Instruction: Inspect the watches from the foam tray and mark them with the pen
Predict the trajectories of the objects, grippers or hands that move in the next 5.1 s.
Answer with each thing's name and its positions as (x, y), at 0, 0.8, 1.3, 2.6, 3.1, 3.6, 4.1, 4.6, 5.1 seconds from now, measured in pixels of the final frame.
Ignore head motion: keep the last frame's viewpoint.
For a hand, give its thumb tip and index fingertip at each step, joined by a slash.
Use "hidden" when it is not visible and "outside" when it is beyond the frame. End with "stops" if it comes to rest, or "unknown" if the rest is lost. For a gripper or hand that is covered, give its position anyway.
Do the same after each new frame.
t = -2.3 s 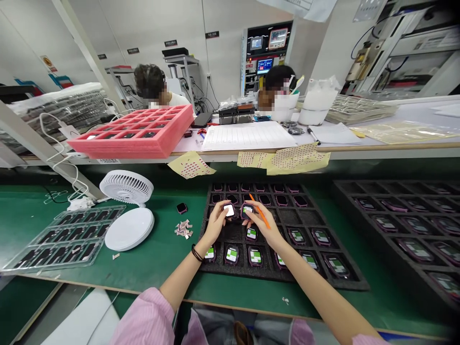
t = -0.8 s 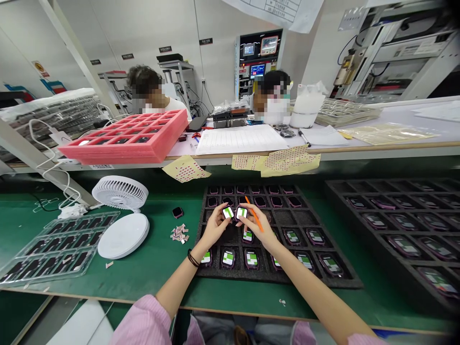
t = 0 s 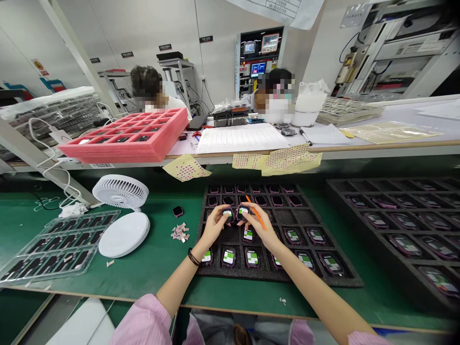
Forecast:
orange pen: (257, 213) (256, 213) (258, 214) (258, 214) (257, 212) (259, 212) (259, 212) (252, 215) (248, 218)
purple smartwatch: (227, 214) (227, 210) (226, 219) (226, 219) (227, 211) (227, 212) (227, 213) (235, 220) (232, 223)
left hand: (229, 213)/(230, 207) (232, 215)/(227, 203) (228, 212)/(228, 212) (228, 211)/(229, 213) (231, 215)/(227, 202) (235, 219)/(228, 203) (232, 216)/(229, 203) (239, 227)/(239, 211) (237, 229)/(239, 212)
right hand: (243, 212)/(242, 205) (240, 216)/(241, 203) (245, 209)/(243, 208) (247, 208)/(246, 210) (244, 213)/(245, 201) (244, 211)/(245, 203) (243, 212)/(245, 203) (242, 213)/(238, 208) (235, 223)/(232, 210)

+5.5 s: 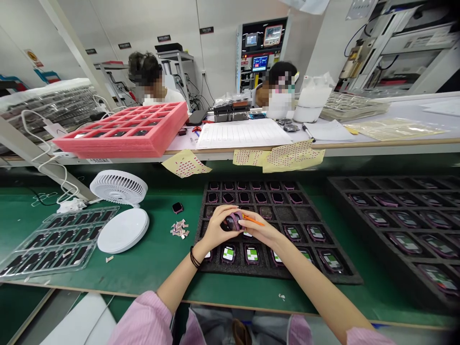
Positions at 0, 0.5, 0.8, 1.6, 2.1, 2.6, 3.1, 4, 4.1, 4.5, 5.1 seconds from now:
orange pen: (252, 220) (251, 219) (251, 220) (250, 214) (249, 220) (251, 222) (241, 223) (268, 219) stops
purple smartwatch: (231, 222) (231, 224) (231, 224) (223, 210) (224, 217) (230, 218) (224, 215) (228, 216) (227, 216) (228, 217) (231, 219)
purple smartwatch: (237, 221) (237, 222) (239, 222) (227, 209) (229, 214) (233, 214) (227, 209) (233, 214) (232, 214) (233, 216) (236, 217)
left hand: (241, 229)/(240, 211) (242, 230)/(242, 212) (241, 230)/(244, 214) (233, 216)/(232, 205) (226, 211)/(232, 210) (230, 213)/(237, 214) (226, 209)/(233, 209) (236, 221)/(233, 205) (236, 221)/(233, 205) (237, 222)/(233, 207) (239, 225)/(237, 209)
right hand: (239, 222)/(232, 212) (237, 224)/(233, 215) (236, 226)/(233, 216) (235, 221)/(233, 207) (236, 220)/(230, 216) (238, 219)/(231, 216) (234, 222)/(225, 210) (264, 208)/(246, 217) (264, 208)/(247, 217) (261, 208)/(245, 218) (260, 210)/(244, 222)

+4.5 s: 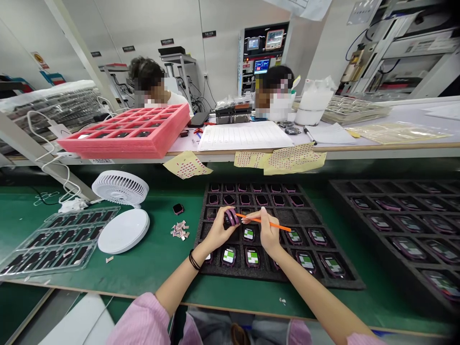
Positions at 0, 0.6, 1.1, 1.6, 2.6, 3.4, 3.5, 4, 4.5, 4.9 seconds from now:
orange pen: (267, 223) (267, 225) (266, 225) (250, 219) (258, 215) (315, 208) (318, 212) (296, 221) (278, 227) (279, 216)
purple smartwatch: (229, 218) (232, 221) (231, 222) (232, 220) (230, 210) (280, 208) (284, 207) (286, 212) (287, 217) (287, 217)
purple smartwatch: (234, 218) (237, 219) (236, 220) (240, 219) (244, 212) (303, 208) (309, 211) (309, 217) stops
purple smartwatch: (249, 234) (249, 234) (249, 234) (249, 234) (249, 234) (249, 234) (249, 234) (249, 234) (252, 235) (240, 217)
purple smartwatch: (274, 234) (274, 234) (274, 234) (274, 234) (274, 234) (274, 234) (274, 234) (274, 234) (270, 237) (267, 223)
left hand: (238, 224)/(234, 209) (240, 227)/(238, 211) (240, 227)/(239, 212) (240, 228)/(240, 212) (235, 219)/(228, 204) (278, 212)/(279, 205) (284, 210)/(286, 206) (255, 225)/(256, 221) (246, 241)/(250, 228) (243, 224)/(238, 208)
right hand: (263, 210)/(246, 221) (261, 213)/(245, 224) (261, 213)/(245, 225) (232, 225)/(246, 222) (246, 211)/(256, 218) (299, 204)/(311, 211) (302, 206)/(315, 214) (286, 219)/(288, 224) (269, 225)/(265, 225) (267, 214)/(261, 212)

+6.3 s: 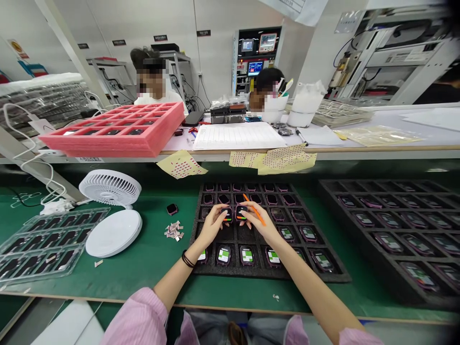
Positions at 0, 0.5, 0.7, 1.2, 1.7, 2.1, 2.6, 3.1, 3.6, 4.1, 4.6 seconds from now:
purple smartwatch: (241, 214) (239, 216) (239, 216) (242, 209) (249, 210) (247, 210) (249, 213) (252, 212) (255, 211) (246, 209) (256, 211)

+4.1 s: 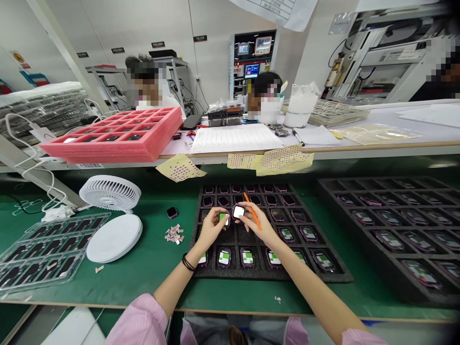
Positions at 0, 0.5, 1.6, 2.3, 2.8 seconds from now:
right hand: (239, 216)/(239, 205) (246, 208)/(244, 206) (241, 214)/(243, 208) (244, 210)/(244, 205) (239, 216)/(242, 205)

